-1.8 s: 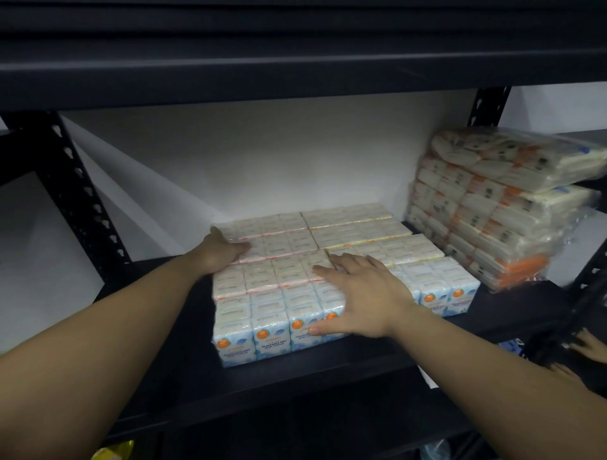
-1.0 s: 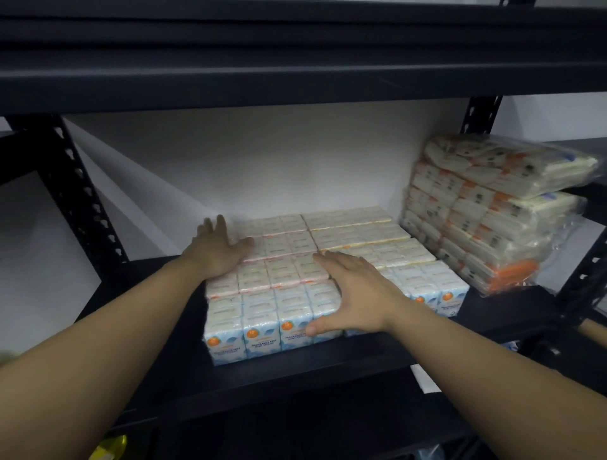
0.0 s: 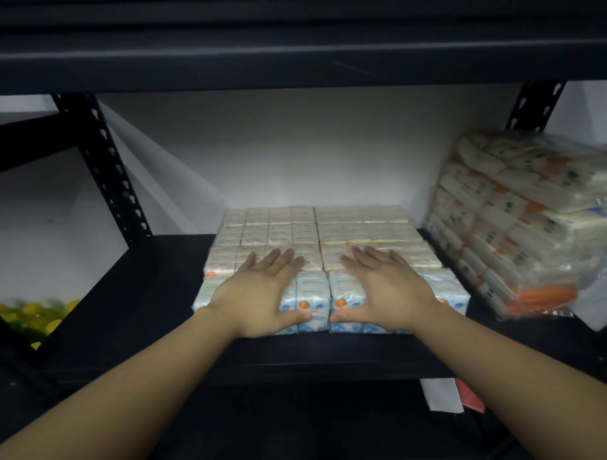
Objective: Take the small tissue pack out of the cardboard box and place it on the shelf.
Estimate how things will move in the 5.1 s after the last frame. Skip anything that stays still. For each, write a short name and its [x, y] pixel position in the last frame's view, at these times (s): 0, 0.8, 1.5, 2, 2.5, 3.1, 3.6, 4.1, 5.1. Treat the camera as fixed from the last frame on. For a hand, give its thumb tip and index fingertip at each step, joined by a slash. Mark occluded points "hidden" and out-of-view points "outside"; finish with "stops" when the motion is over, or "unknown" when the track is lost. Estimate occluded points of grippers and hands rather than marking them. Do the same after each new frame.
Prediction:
flat orange and white tissue pack: hidden outside outside outside outside outside outside outside [87, 334]
left hand: [310, 313]/[302, 254] [305, 449]/[299, 371] outside outside outside outside outside outside [142, 345]/[124, 289]
right hand: [330, 315]/[342, 251] [336, 445]/[346, 381] outside outside outside outside outside outside [226, 330]/[252, 295]

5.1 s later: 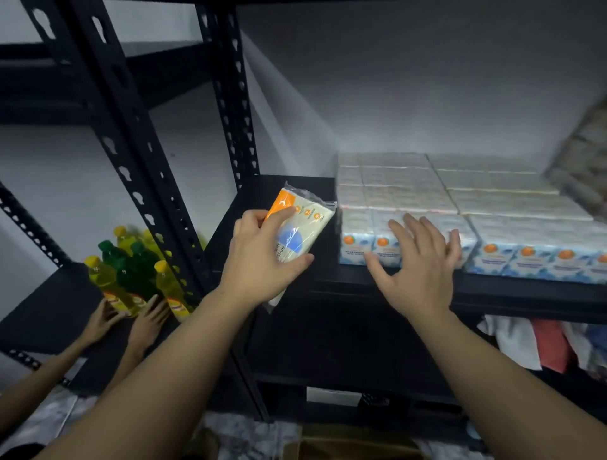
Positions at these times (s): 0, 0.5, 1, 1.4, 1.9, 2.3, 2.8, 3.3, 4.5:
flat orange and white tissue pack: [294, 232] [279, 229] [283, 212] [287, 203] [289, 182] stops
left hand: [311, 255]/[290, 207] [306, 240]/[304, 208] [312, 220]/[305, 195] [309, 219]/[302, 202] [304, 197]/[301, 183] [305, 197]/[302, 177] [337, 205]/[337, 184] [344, 206]/[344, 187] [399, 242]/[383, 188]
right hand: [373, 253]/[394, 226] [372, 255]/[396, 226] [373, 254]/[396, 228] [375, 254]/[396, 229] [375, 254]/[395, 227] [374, 254]/[395, 228] [375, 252]/[393, 224] [373, 251]/[388, 225] [481, 259]/[502, 224]

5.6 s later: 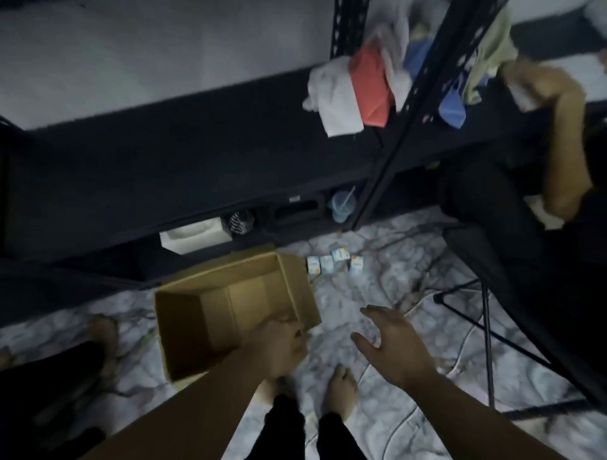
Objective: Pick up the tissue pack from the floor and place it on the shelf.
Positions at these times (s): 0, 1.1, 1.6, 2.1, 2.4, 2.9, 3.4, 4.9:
small blue pocket tissue pack: [314, 266] [314, 266] [316, 266] [312, 268] [333, 274] [349, 301] [270, 328] outside
small blue pocket tissue pack: [327, 264] [327, 264] [329, 265] [332, 266] [353, 268] [397, 286] [362, 277] outside
left hand: [313, 347]/[302, 332] [326, 291]/[312, 286] [322, 274]/[309, 269] [316, 271]/[310, 271] [337, 277]/[329, 276] [353, 308]/[336, 302] [288, 339]/[255, 321] outside
right hand: [352, 333]/[359, 306] [339, 289]/[343, 283] [330, 277]/[330, 256] [331, 276]/[333, 258] [351, 279]/[357, 261] [387, 309]/[392, 273] [348, 298]/[348, 226] outside

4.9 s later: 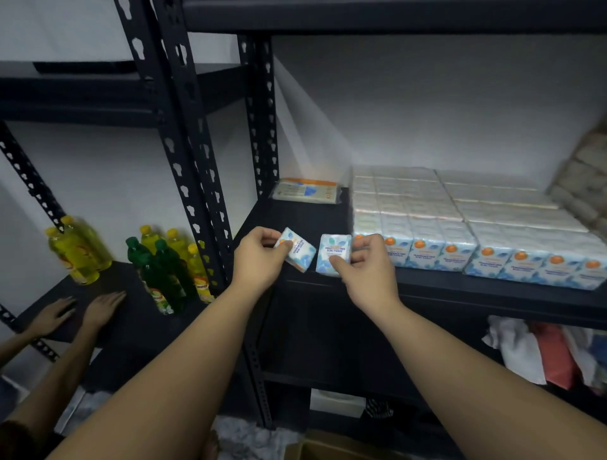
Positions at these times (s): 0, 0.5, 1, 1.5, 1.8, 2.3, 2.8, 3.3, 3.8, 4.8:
small blue pocket tissue pack: [296, 249] [300, 248] hidden hidden hidden [296, 245] [292, 244] [294, 242] [292, 231] [287, 210]
small blue pocket tissue pack: [334, 254] [333, 251] [328, 246] [330, 245] [330, 246] [322, 250] [315, 245] [318, 242] [315, 235] [311, 212]
left hand: [288, 240]/[279, 237] [303, 253]/[295, 236] [306, 241]/[305, 232] [324, 241]/[316, 231] [317, 237]/[318, 225] [284, 243]/[293, 242] [287, 254]/[290, 242] [297, 253]/[299, 234] [310, 245]/[308, 235] [347, 277]/[345, 266]
right hand: [332, 257]/[352, 247] [340, 252]/[354, 246] [338, 251]/[350, 246] [329, 264]/[336, 254] [331, 266]/[332, 245] [324, 260]/[325, 256] [321, 254]/[320, 256] [332, 262]/[327, 252] [354, 279]/[357, 271] [417, 315]/[417, 302]

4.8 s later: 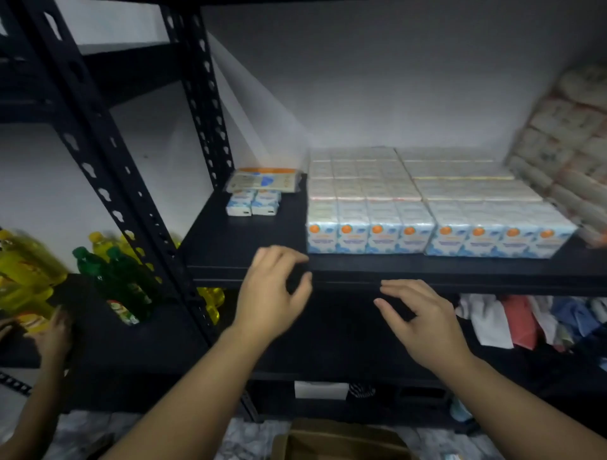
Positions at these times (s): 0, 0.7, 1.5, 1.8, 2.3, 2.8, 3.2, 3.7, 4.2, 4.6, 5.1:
small blue pocket tissue pack: hidden outside outside outside outside outside outside outside [360, 350] [254, 266] [222, 241]
small blue pocket tissue pack: hidden outside outside outside outside outside outside outside [426, 349] [304, 264] [256, 238]
left hand: [304, 274]/[302, 261] outside outside outside/[446, 452] outside outside outside outside [337, 339]/[328, 324] [256, 271]/[250, 259] [235, 240]/[219, 237]
right hand: [380, 305]/[380, 291] outside outside outside outside outside outside outside [395, 336]/[396, 322] [310, 274]/[312, 259] [269, 246]/[287, 232]

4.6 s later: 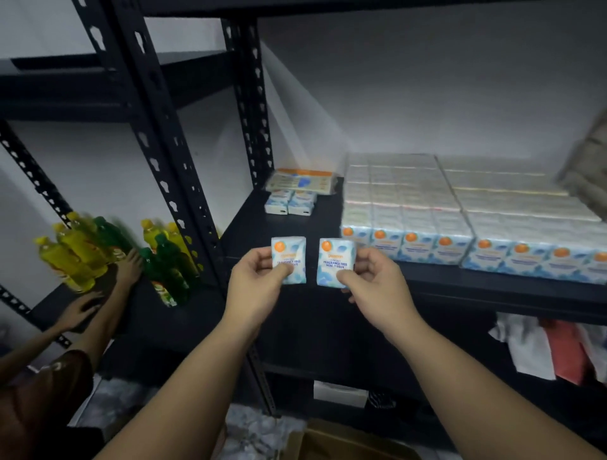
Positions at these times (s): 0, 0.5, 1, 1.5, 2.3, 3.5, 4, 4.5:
small blue pocket tissue pack: [289, 260] [261, 235] [254, 235] [258, 218] [259, 213] [266, 213] [263, 213] [266, 209]
small blue pocket tissue pack: [336, 262] [292, 235] [284, 234] [280, 221] [281, 215] [286, 214] [286, 215] [285, 210]
left hand: [289, 266]/[284, 254] [271, 236]/[257, 232] [271, 249]/[263, 231] [267, 229]/[263, 216] [262, 221]/[259, 209] [275, 210]/[271, 199] [271, 212]/[269, 204] [277, 207]/[275, 193]
right hand: [339, 274]/[343, 259] [302, 244]/[320, 232] [297, 248]/[305, 232] [292, 235]/[299, 224] [285, 222]/[305, 206] [290, 214]/[305, 209] [291, 214]/[304, 208] [287, 210]/[303, 197]

